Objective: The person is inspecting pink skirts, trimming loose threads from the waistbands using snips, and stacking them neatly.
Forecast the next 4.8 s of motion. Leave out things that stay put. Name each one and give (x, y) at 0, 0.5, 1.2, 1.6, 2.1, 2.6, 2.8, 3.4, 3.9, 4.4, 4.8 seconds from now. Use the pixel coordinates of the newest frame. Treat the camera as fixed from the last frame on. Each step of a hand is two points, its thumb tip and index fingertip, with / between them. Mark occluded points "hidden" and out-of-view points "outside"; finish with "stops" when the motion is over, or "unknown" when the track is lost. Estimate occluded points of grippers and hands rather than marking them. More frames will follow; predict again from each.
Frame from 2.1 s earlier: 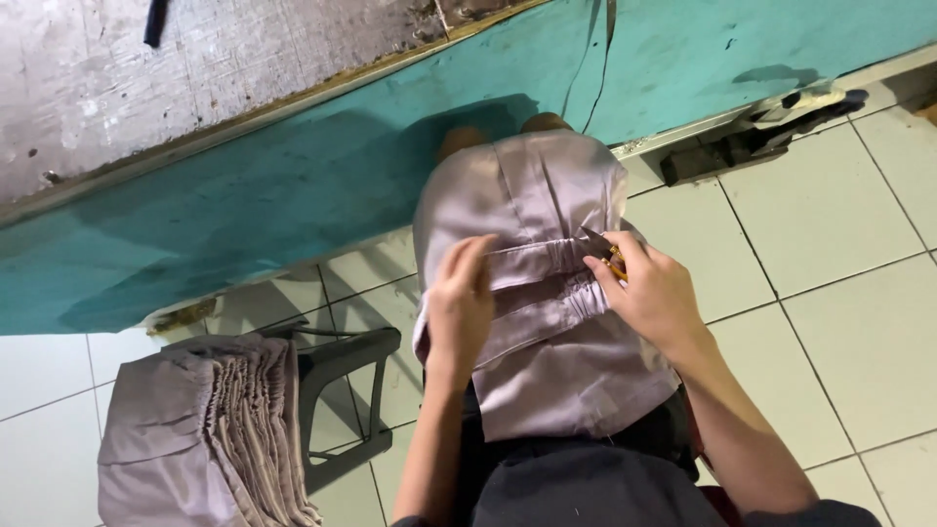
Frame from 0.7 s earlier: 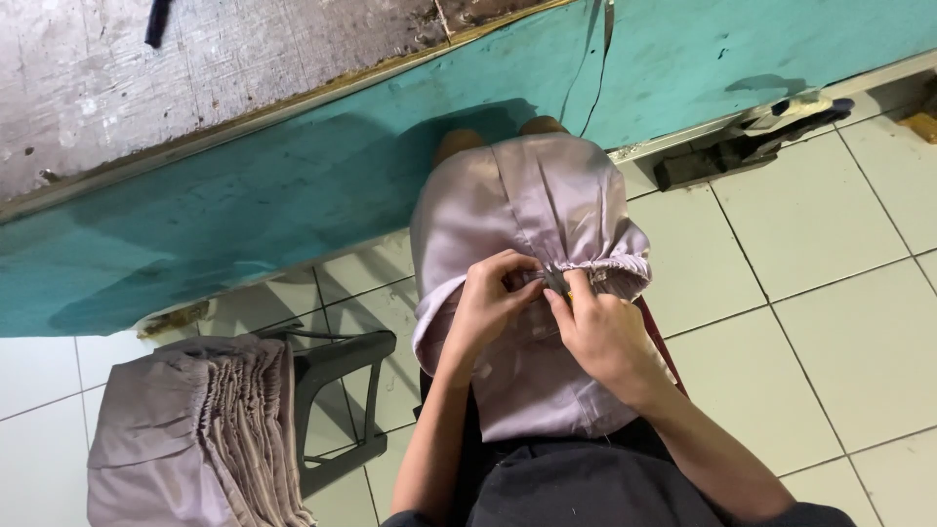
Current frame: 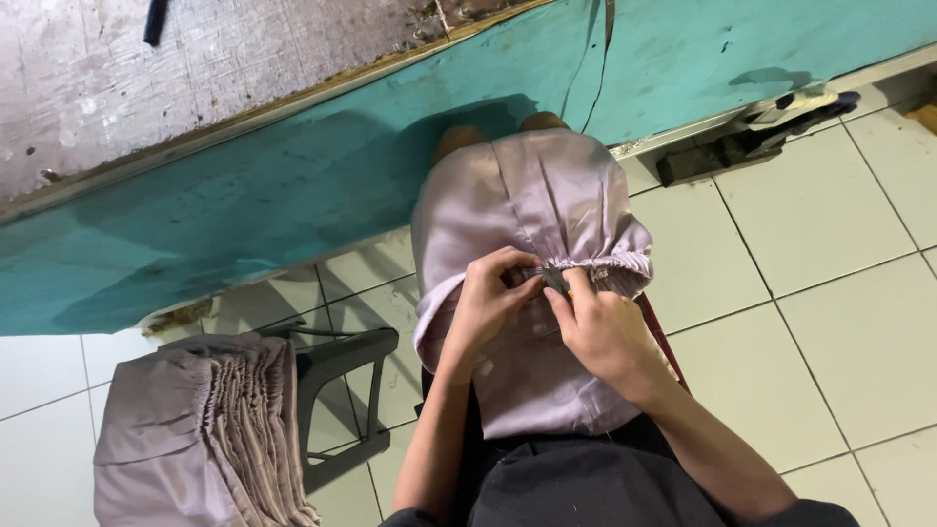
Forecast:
pink satin garment with elastic waistband: (536, 268) (536, 281) (531, 287) (534, 282) (536, 285) (538, 284) (541, 281) (535, 288) (533, 285) (536, 275) (536, 278)
yellow-handled thread snips: (558, 283) (606, 267) (613, 284) (532, 329) (517, 342) (497, 341) (502, 341) (655, 315) (659, 246) (636, 234) (633, 234)
left hand: (546, 281)/(544, 266) (489, 286)/(488, 255) (470, 332)/(465, 326) (467, 340)/(469, 338) (450, 373)/(448, 376) (463, 390)/(462, 394) (446, 384)/(448, 389) (420, 383)/(435, 365) (400, 327)/(401, 326) (391, 280)/(397, 280) (331, 307)/(339, 303)
right hand: (550, 295)/(565, 282) (594, 280)/(598, 253) (600, 300)/(591, 262) (530, 342)/(523, 315) (512, 353)/(508, 329) (502, 351)/(506, 343) (502, 350)/(510, 343) (675, 326)/(625, 292) (651, 254)/(643, 229) (626, 237)/(624, 216) (626, 236)/(624, 214)

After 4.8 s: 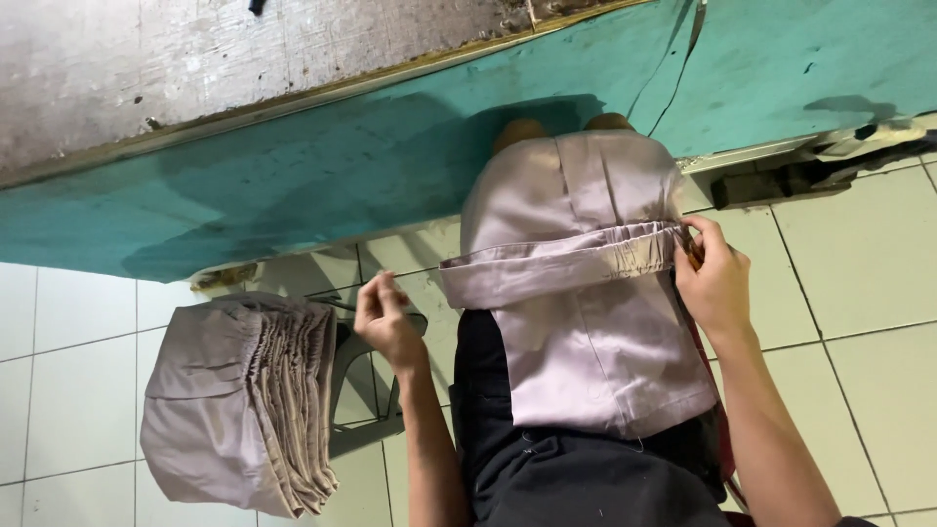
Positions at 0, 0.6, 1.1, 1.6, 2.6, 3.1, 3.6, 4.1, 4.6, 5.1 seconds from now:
yellow-handled thread snips: (690, 246) (683, 251) (575, 283) (476, 273) (522, 259) (508, 289) (506, 288) (502, 287) (509, 286) (513, 286)
left hand: (383, 278)/(392, 275) (385, 294)/(382, 277) (425, 245)/(429, 249) (428, 236)/(427, 236) (484, 282)/(480, 272) (478, 275)/(476, 278) stops
right hand: (681, 247)/(682, 224) (673, 249)/(679, 227) (560, 286)/(562, 258) (471, 279)/(475, 266) (516, 270)/(522, 249) (515, 304)/(521, 291) (510, 301)/(521, 288) (514, 296)/(520, 291) (517, 293)/(521, 288) (512, 289)/(514, 286)

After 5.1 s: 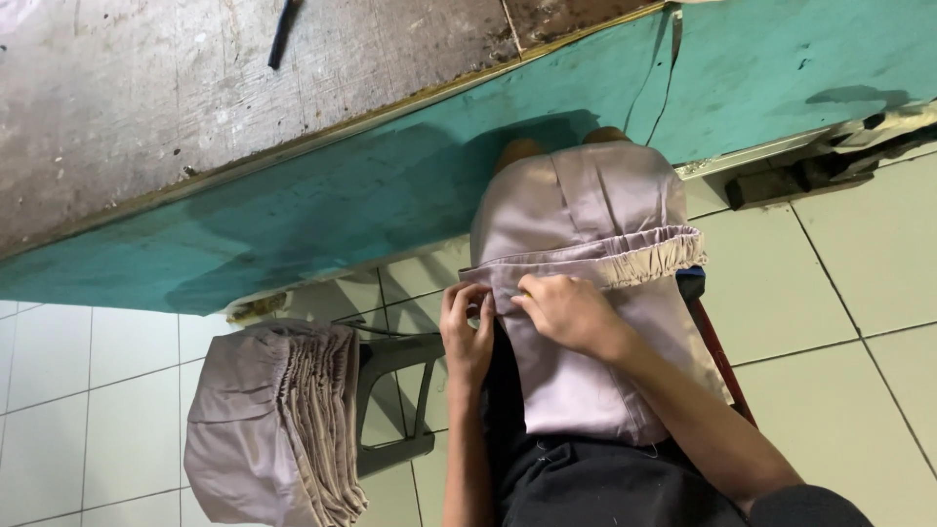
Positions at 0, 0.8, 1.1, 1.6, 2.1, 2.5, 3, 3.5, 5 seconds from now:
yellow-handled thread snips: (523, 297) (635, 225) (690, 230) (694, 236) (670, 253) (629, 282) (612, 273) (657, 256) (703, 349)
left hand: (486, 293)/(485, 288) (469, 286)/(472, 286) (495, 283)/(484, 287) (501, 275)/(479, 255) (600, 254)/(597, 250) (594, 259)/(592, 257) (599, 265)/(590, 262) (518, 244)/(518, 241) (589, 370)/(568, 356)
right hand: (522, 300)/(524, 297) (614, 247)/(626, 236) (677, 237)/(690, 240) (672, 243)/(678, 241) (650, 260)/(665, 249) (626, 296)/(633, 278) (625, 295)/(622, 272) (644, 267)/(647, 266) (684, 355)/(665, 343)

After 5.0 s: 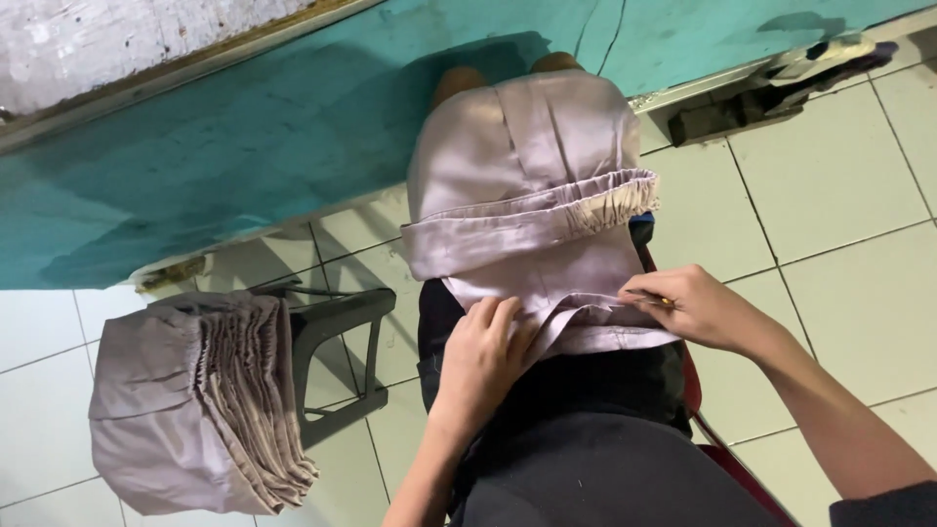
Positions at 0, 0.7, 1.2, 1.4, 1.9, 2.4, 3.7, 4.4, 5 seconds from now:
yellow-handled thread snips: (653, 300) (634, 339) (640, 331) (639, 325) (671, 341) (663, 361) (666, 313) (677, 318) (680, 320)
left hand: (539, 332)/(517, 319) (511, 321)/(506, 314) (511, 320)/(508, 302) (488, 321)/(496, 307) (517, 415)/(504, 405) (584, 381)/(584, 360) (482, 357)/(480, 365) (485, 381)/(484, 372) (501, 391)/(478, 339)
right hand: (635, 307)/(616, 296) (609, 344)/(603, 336) (614, 345)/(600, 319) (632, 333)/(619, 304) (675, 338)/(632, 304) (662, 364)/(633, 354) (641, 328)/(633, 315) (659, 349)/(641, 305) (656, 352)/(640, 310)

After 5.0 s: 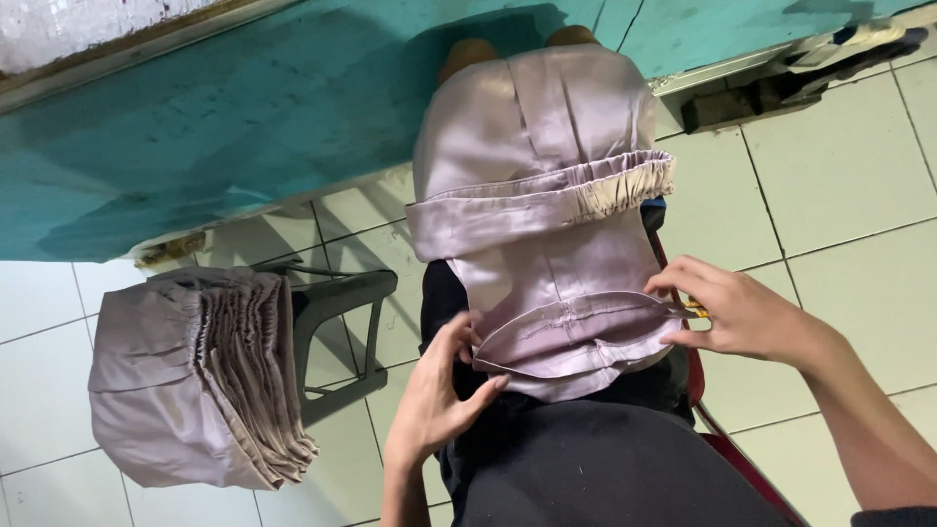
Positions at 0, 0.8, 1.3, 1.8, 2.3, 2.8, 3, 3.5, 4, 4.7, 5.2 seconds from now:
pink satin garment with elastic waistband: (542, 222) (544, 220) (548, 222) (548, 222) (543, 214) (544, 205) (543, 206) (547, 204) (544, 212) stops
yellow-handled thread snips: (688, 312) (664, 344) (710, 285) (697, 309) (696, 319) (711, 281) (717, 279) (610, 348) (602, 390) (576, 355) (549, 338)
left hand: (505, 378)/(483, 325) (512, 374)/(502, 327) (469, 329)/(463, 328) (491, 374)/(504, 368) (504, 365)/(502, 362) (480, 317)/(479, 308) (503, 323)/(501, 308) (530, 336)/(523, 337) (539, 321)/(535, 311) (524, 312)/(519, 309) (518, 313)/(513, 310)
right hand: (663, 343)/(647, 300) (656, 358)/(642, 340) (690, 295)/(678, 280) (670, 338)/(658, 313) (688, 332)/(669, 312) (687, 291)/(674, 288) (672, 294)/(672, 263) (596, 324)/(580, 310) (596, 379)/(564, 357) (574, 370)/(553, 328) (543, 352)/(553, 334)

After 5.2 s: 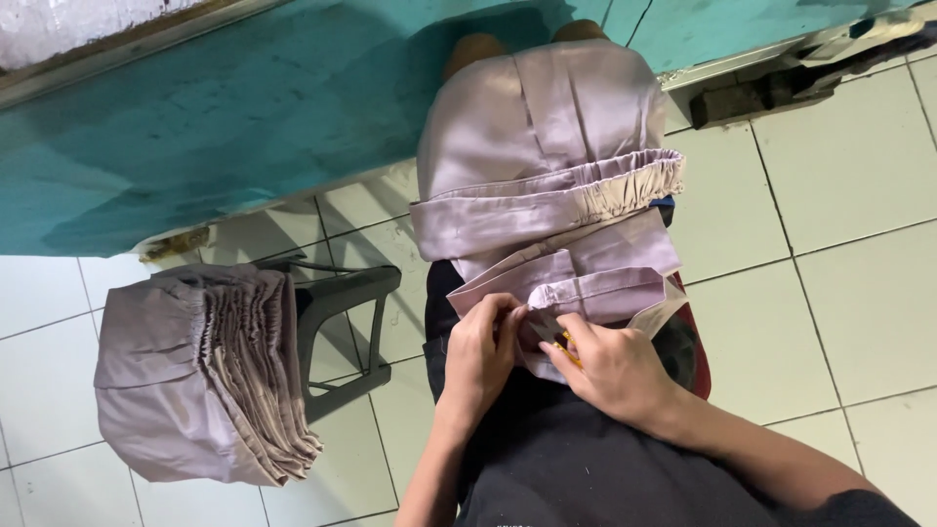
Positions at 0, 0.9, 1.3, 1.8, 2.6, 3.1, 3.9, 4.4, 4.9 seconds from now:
pink satin garment with elastic waistband: (550, 208) (555, 209) (556, 207) (556, 210) (554, 219) (554, 219) (554, 213) (555, 228) (554, 232)
yellow-handled thread snips: (556, 335) (538, 326) (538, 325) (600, 295) (741, 339) (754, 357) (771, 322) (692, 245) (757, 295)
left hand: (525, 310)/(520, 307) (525, 316)/(521, 314) (526, 316)/(521, 315) (364, 315)/(366, 306) (511, 383)/(504, 379) (513, 394)/(497, 397) (508, 400)/(498, 385) (478, 307)/(461, 287) (487, 411)/(486, 373)
right hand: (550, 350)/(561, 332) (541, 341)/(550, 327) (540, 339)/(546, 329) (592, 313)/(589, 305) (760, 339)/(718, 330) (777, 356)/(741, 354) (750, 334)/(721, 327) (658, 250)/(665, 214) (732, 325)/(692, 294)

